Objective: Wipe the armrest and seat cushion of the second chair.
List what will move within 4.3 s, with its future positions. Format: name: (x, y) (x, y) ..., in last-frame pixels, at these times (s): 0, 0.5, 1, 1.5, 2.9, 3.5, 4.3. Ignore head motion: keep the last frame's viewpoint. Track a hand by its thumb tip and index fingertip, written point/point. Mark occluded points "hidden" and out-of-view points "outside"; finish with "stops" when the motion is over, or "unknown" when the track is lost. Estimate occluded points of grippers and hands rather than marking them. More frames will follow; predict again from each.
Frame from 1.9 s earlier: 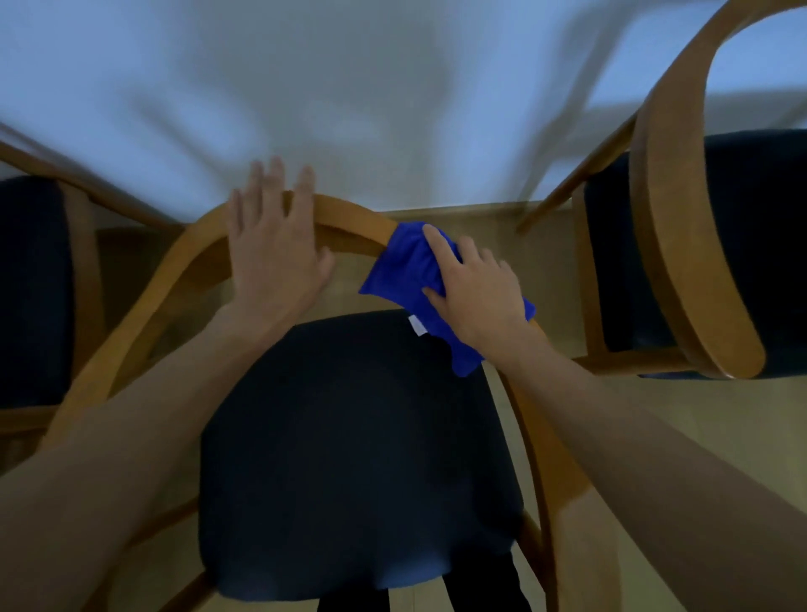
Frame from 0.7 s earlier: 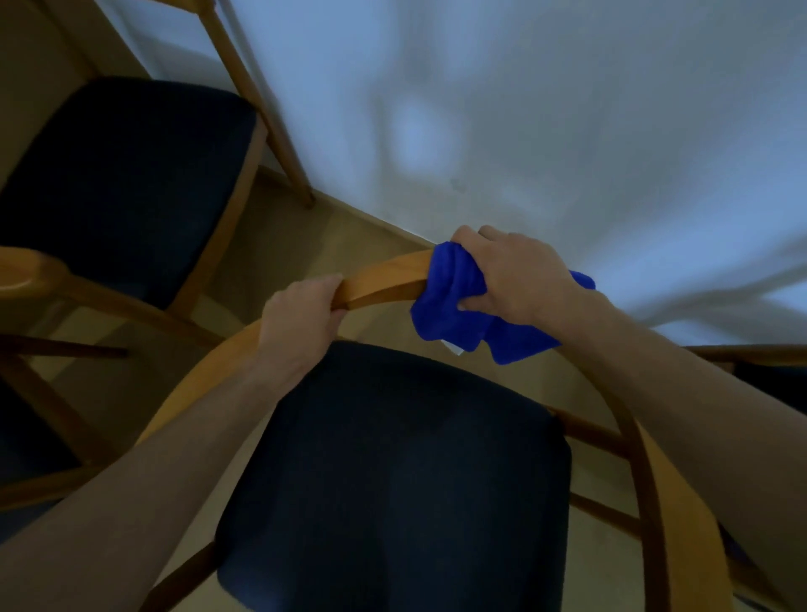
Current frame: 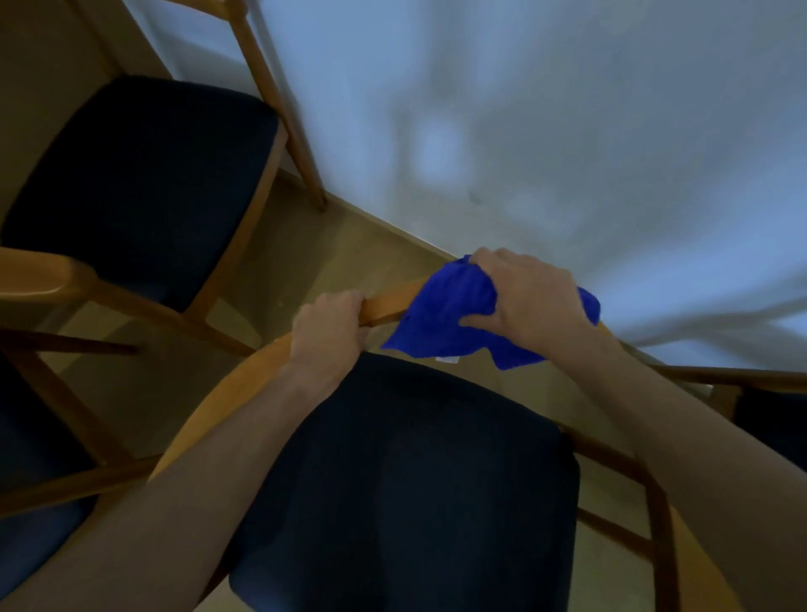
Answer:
blue cleaning cloth: (467, 310) (473, 315) (491, 313) (621, 445) (281, 372) (331, 363) (276, 385)
left hand: (370, 322)/(366, 320) (370, 319)/(365, 316) (374, 327)/(367, 320) (505, 348)/(531, 275) (254, 428)/(217, 399) (182, 572)/(113, 562) (180, 576)/(99, 550)
right hand: (452, 318)/(468, 270) (450, 314)/(449, 274) (476, 322)/(496, 271) (606, 430)/(641, 409) (281, 414)/(225, 372) (317, 388)/(285, 345) (292, 417)/(240, 367)

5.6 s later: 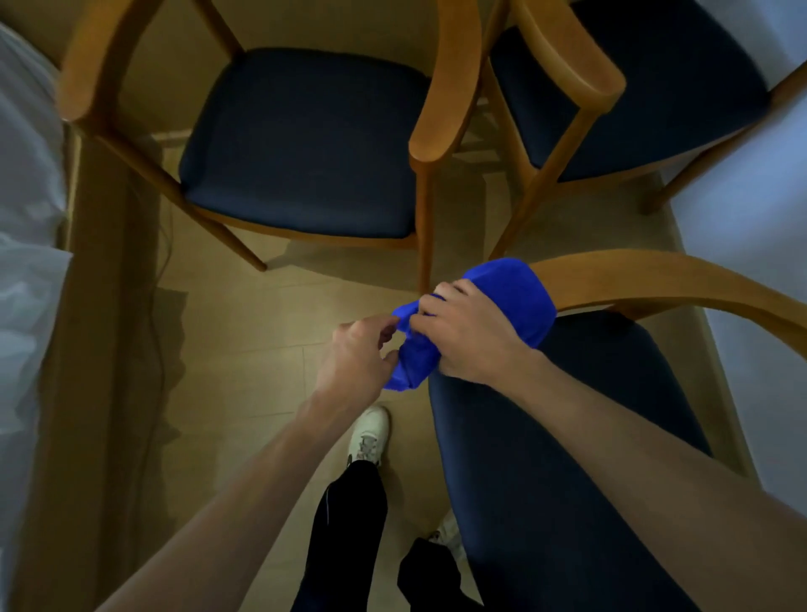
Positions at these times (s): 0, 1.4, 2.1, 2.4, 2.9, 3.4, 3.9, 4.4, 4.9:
blue cleaning cloth: (477, 315) (480, 333) (507, 314) (622, 148) (542, 272) (524, 237) (541, 113) (608, 202) (578, 373)
left hand: (393, 353)/(398, 319) (424, 374)/(434, 387) (428, 261)/(419, 256) (511, 130)/(495, 67) (452, 187)/(428, 101) (541, 156)/(656, 44) (438, 98)/(456, 72) (425, 252)/(447, 247) (457, 461)/(483, 456)
right hand: (427, 352)/(416, 329) (555, 330)/(573, 307) (610, 217)/(607, 220) (777, 121)/(765, 113) (681, 176)/(678, 182) (553, 229)/(522, 54) outside (803, 280)/outside (736, 492)/(717, 479)

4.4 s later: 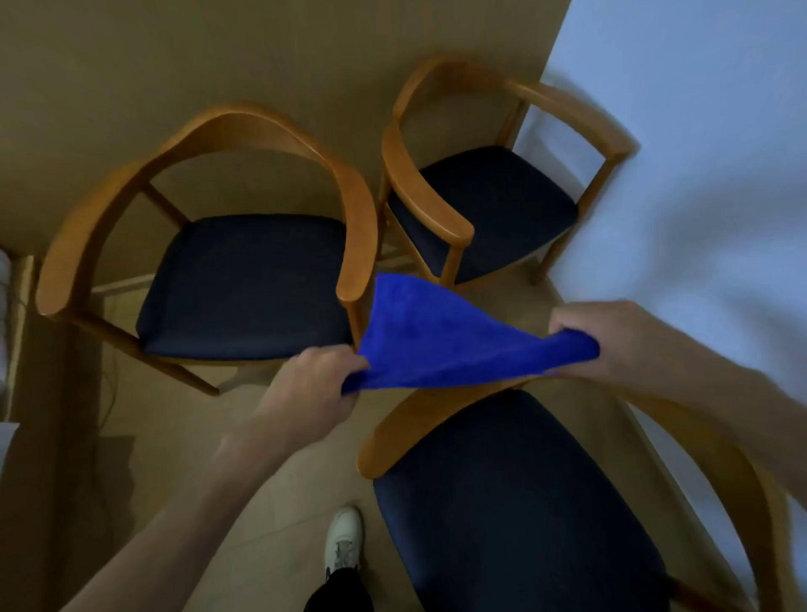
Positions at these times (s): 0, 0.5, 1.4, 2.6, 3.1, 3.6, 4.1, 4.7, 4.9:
blue cleaning cloth: (448, 343) (474, 440) (440, 401) (542, 299) (484, 393) (478, 402) (481, 421) (492, 406) (480, 404)
left hand: (355, 385)/(368, 379) (405, 527)/(423, 518) (352, 396)/(359, 394) (522, 260)/(518, 253) (430, 413)/(444, 392) (447, 444)/(453, 407) (546, 389)/(538, 390) (467, 447)/(481, 406) (426, 454)/(446, 403)
right hand: (543, 371)/(561, 362) (590, 499)/(573, 492) (503, 343)/(504, 319) (592, 307)/(586, 304) (511, 428)/(504, 454) (493, 433)/(489, 460) (499, 445)/(501, 476) (500, 454)/(496, 457) (485, 471)/(524, 421)

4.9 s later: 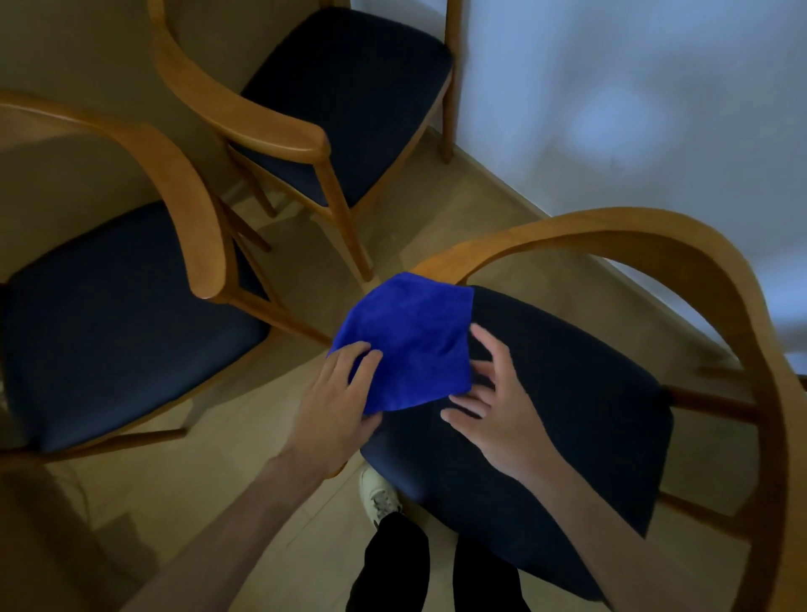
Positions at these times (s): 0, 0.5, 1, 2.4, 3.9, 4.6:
blue cleaning cloth: (410, 341) (457, 317) (591, 334) (548, 435) (606, 371) (537, 325)
left hand: (379, 420)/(375, 357) (410, 325)/(416, 302) (546, 320)/(558, 307) (534, 450)/(539, 421) (552, 362)/(554, 320) (497, 377)/(502, 309)
right hand: (443, 413)/(462, 338) (532, 322)/(533, 307) (647, 348)/(652, 337) (558, 462)/(553, 427) (603, 387)/(618, 349) (518, 339)/(538, 307)

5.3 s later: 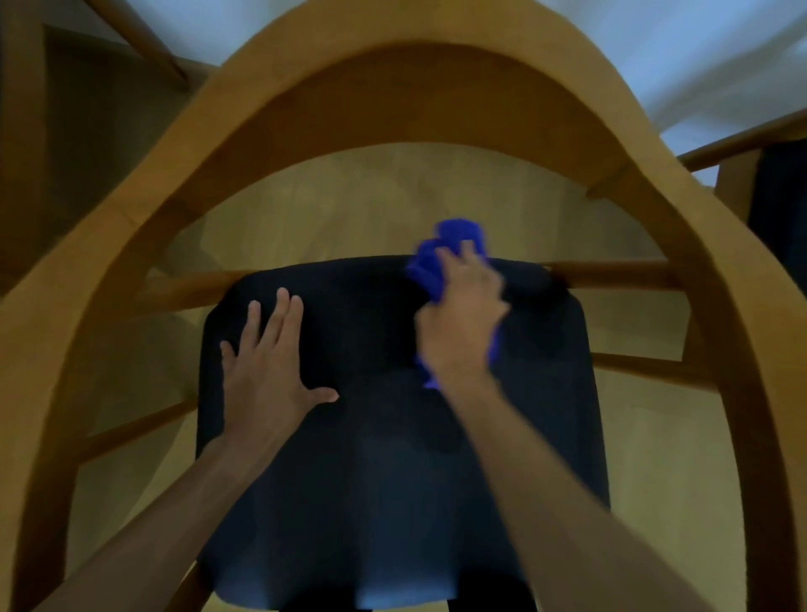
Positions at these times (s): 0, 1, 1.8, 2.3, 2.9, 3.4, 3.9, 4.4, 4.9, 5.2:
blue cleaning cloth: (454, 284) (346, 319) (428, 406) (542, 347) (461, 286) (306, 325) (315, 242) (221, 427) (271, 301) (264, 407)
left hand: (337, 398)/(291, 296) (331, 386)/(290, 292) (391, 418)/(363, 323) (357, 472)/(277, 381) (316, 458)/(223, 391) (289, 468)/(192, 427) (289, 469)/(188, 427) (271, 469)/(210, 435) (287, 467)/(186, 428) (287, 468)/(180, 429)
right hand: (436, 307)/(444, 247) (341, 357)/(342, 291) (431, 460)/(405, 402) (531, 376)/(550, 319) (451, 314)/(465, 235) (323, 364)/(292, 316) (307, 276)/(301, 189) (239, 448)/(190, 422) (271, 325)/(235, 287) (304, 442)/(242, 414)

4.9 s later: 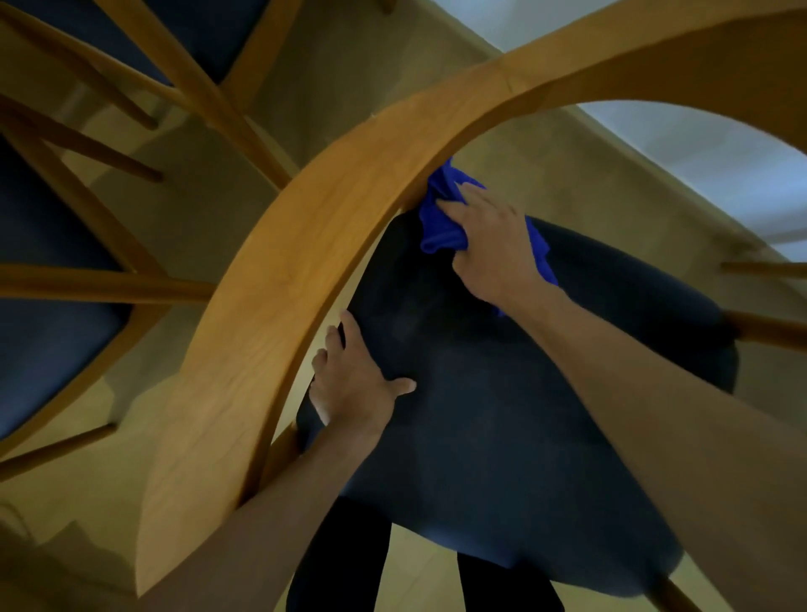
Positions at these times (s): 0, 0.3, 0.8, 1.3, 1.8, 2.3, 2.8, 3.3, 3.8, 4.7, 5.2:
blue cleaning cloth: (467, 227) (428, 318) (421, 258) (424, 253) (410, 393) (447, 276) (543, 190) (424, 418) (400, 288) (350, 390) (365, 358)
left hand: (413, 381)/(342, 307) (416, 381)/(341, 305) (395, 424)/(306, 362) (396, 423)/(306, 362) (396, 424)/(309, 362) (398, 424)/(337, 346) (400, 425)/(337, 346) (396, 430)/(333, 358) (295, 478)/(274, 475) (273, 474)/(270, 474) (270, 499)/(253, 500)
right hand: (457, 249)/(439, 202) (451, 364)/(407, 314) (421, 278)/(384, 231) (427, 273)/(391, 235) (448, 404)/(396, 384) (453, 314)/(430, 263) (537, 216)/(527, 169) (444, 460)/(406, 413) (398, 319)/(377, 267) (354, 413)/(319, 380) (376, 375)/(339, 337)

